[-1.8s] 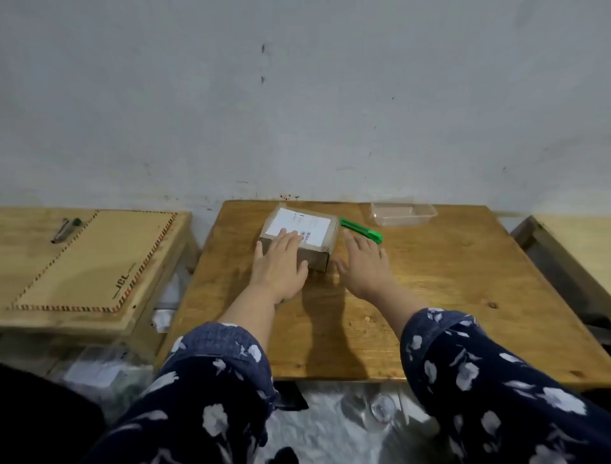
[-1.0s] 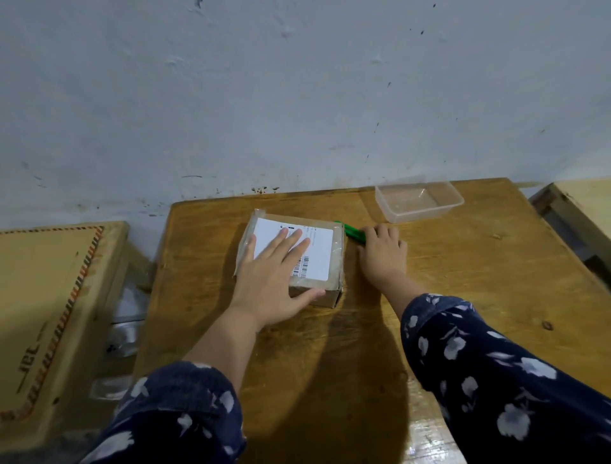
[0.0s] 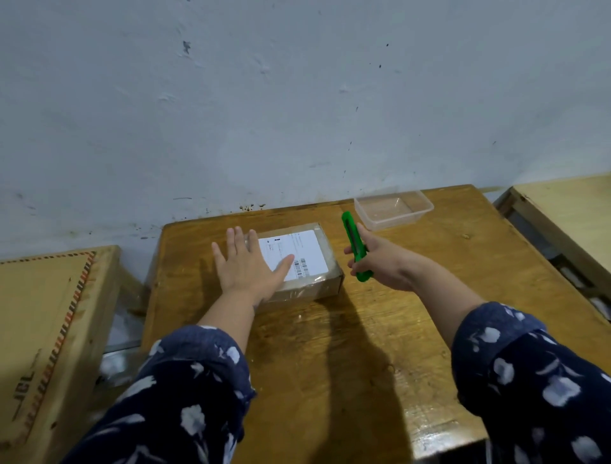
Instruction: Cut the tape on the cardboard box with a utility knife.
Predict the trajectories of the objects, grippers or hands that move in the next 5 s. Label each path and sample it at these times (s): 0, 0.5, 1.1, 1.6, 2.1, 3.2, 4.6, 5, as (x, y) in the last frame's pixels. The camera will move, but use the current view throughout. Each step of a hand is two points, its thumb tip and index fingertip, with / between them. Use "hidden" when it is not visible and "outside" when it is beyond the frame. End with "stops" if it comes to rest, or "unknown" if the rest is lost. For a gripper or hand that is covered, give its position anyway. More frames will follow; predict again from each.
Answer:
green utility knife: (356, 246) (353, 233) (346, 242) (337, 240) (330, 240) (361, 276) (355, 260) (358, 263)
left hand: (291, 254)/(250, 226) (309, 254)/(279, 223) (307, 251)/(281, 222) (300, 250)/(287, 224) (303, 251)/(290, 225) (304, 251)/(290, 225) (326, 292)/(313, 237) (337, 287)/(317, 238)
right hand: (352, 272)/(355, 223) (356, 236)/(358, 214) (345, 240)/(342, 218) (342, 249)/(335, 220) (337, 251)/(329, 215) (371, 282)/(347, 253) (357, 257)/(356, 242) (362, 260)/(357, 240)

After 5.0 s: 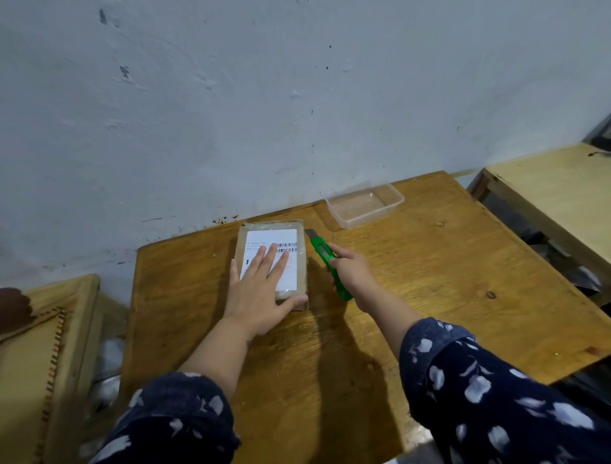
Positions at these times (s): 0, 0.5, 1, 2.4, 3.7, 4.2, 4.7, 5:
green utility knife: (330, 265) (331, 267) (329, 262) (327, 257) (335, 282) (343, 305) (337, 279) (323, 270)
left hand: (307, 292)/(286, 245) (308, 291)/(285, 247) (310, 258)/(257, 229) (284, 255)/(267, 233) (289, 257)/(268, 233) (286, 257)/(266, 236) (297, 260)/(273, 243) (273, 304)/(257, 258)
right hand: (333, 262)/(328, 241) (332, 263)/(327, 241) (330, 257)/(325, 237) (330, 256)/(325, 234) (338, 279)/(329, 257) (343, 300)/(332, 278) (339, 275)/(340, 251) (324, 269)/(323, 244)

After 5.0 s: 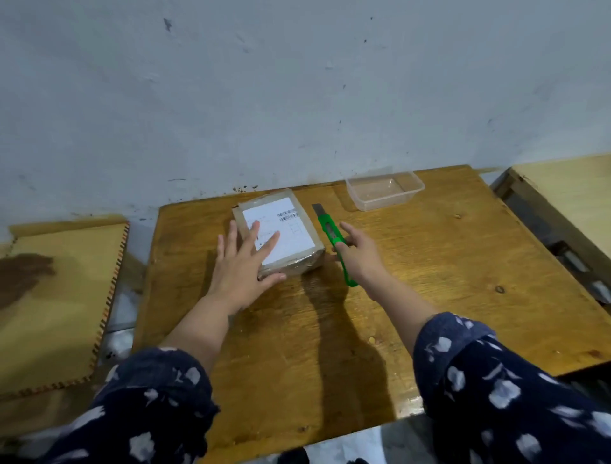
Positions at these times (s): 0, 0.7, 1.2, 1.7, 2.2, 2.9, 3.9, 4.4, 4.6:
green utility knife: (337, 244) (296, 245) (286, 247) (285, 242) (298, 236) (309, 241) (348, 229) (353, 223) (332, 229)
left hand: (285, 270)/(274, 226) (274, 264)/(243, 222) (268, 264)/(244, 222) (265, 266)/(244, 221) (263, 266)/(244, 222) (277, 266)/(263, 218) (275, 269)/(263, 219) (298, 256)/(265, 218) (277, 247)/(260, 219)
right hand: (338, 242)/(340, 219) (311, 243)/(288, 227) (295, 246)/(276, 232) (297, 237)/(267, 228) (302, 235)/(278, 230) (322, 239)/(296, 227) (368, 229)/(339, 219) (367, 221)/(344, 213) (344, 226)/(320, 218)

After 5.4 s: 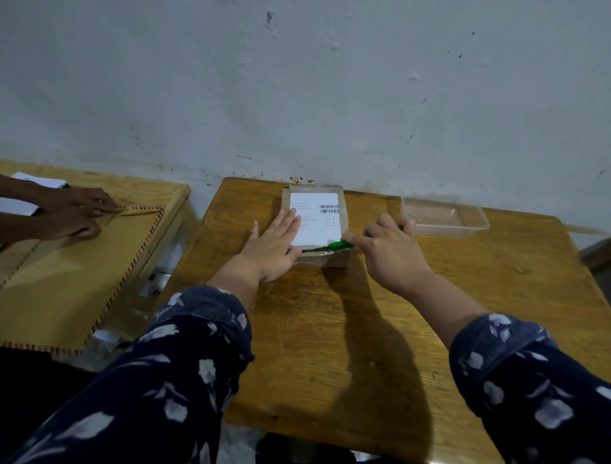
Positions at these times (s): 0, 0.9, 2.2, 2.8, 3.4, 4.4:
small cardboard box with white label: (315, 225) (315, 225) (312, 232) (311, 232) (307, 238) (308, 241)
green utility knife: (346, 244) (388, 246) (369, 240) (364, 234) (364, 237) (366, 241)
left hand: (301, 245)/(299, 213) (325, 234)/(319, 210) (343, 215)/(325, 190) (337, 200)/(331, 188) (329, 189)/(332, 195) (332, 191)/(335, 198)
right hand: (366, 244)/(343, 228) (405, 248)/(376, 230) (369, 228)/(370, 212) (365, 223)/(368, 207) (364, 227)/(368, 210) (368, 232)/(371, 215)

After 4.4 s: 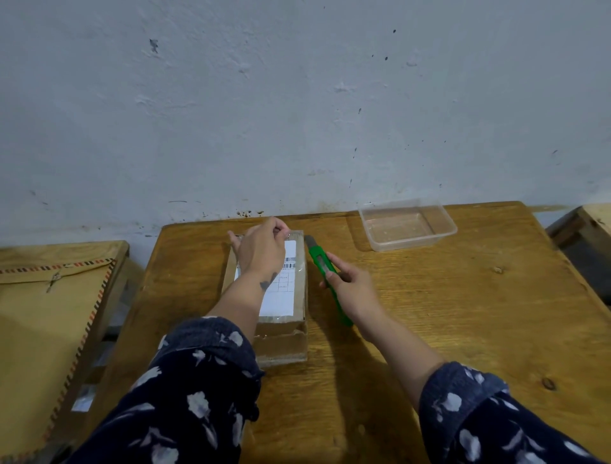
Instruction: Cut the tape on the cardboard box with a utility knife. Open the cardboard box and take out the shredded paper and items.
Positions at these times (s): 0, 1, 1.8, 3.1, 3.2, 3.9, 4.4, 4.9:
small cardboard box with white label: (265, 288) (269, 297) (270, 300) (258, 308) (252, 314) (251, 316) (251, 318) (261, 340)
green utility knife: (329, 278) (337, 296) (341, 334) (366, 383) (368, 367) (312, 234) stops
left hand: (282, 225)/(287, 232) (312, 290)/(285, 249) (292, 275)/(287, 252) (282, 295)/(282, 264) (278, 301)/(281, 269) (268, 309)/(259, 264) (270, 313)/(263, 268) (274, 342)/(269, 289)
right hand: (329, 268)/(329, 246) (336, 282)/(333, 258) (338, 319)/(333, 294) (364, 401)/(384, 348) (351, 377)/(375, 335) (322, 236)/(310, 227) (286, 240)/(284, 232) (327, 311)/(326, 293)

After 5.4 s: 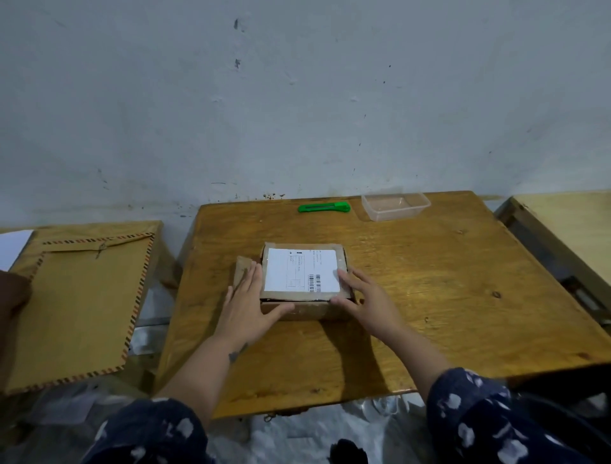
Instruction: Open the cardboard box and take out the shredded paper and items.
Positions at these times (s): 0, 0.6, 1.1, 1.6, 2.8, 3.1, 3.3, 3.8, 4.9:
bundle of shredded paper and bubble-wrapped items: hidden (304, 277) (304, 277) (304, 277) (300, 283) (300, 284) (298, 278) (326, 223) (432, 275)
left hand: (294, 299)/(257, 257) (289, 240)/(250, 209) (283, 221)/(254, 185) (284, 205)/(272, 172) (294, 303)/(297, 255) (294, 305)/(297, 260) (288, 295)/(291, 255) (317, 244)/(318, 194) (414, 265)/(422, 244)
right hand: (331, 297)/(338, 266) (336, 231)/(355, 209) (335, 202)/(338, 187) (326, 198)/(325, 174) (307, 304)/(301, 255) (304, 305)/(301, 258) (302, 289)/(298, 255) (330, 232)/(327, 198) (439, 254)/(426, 239)

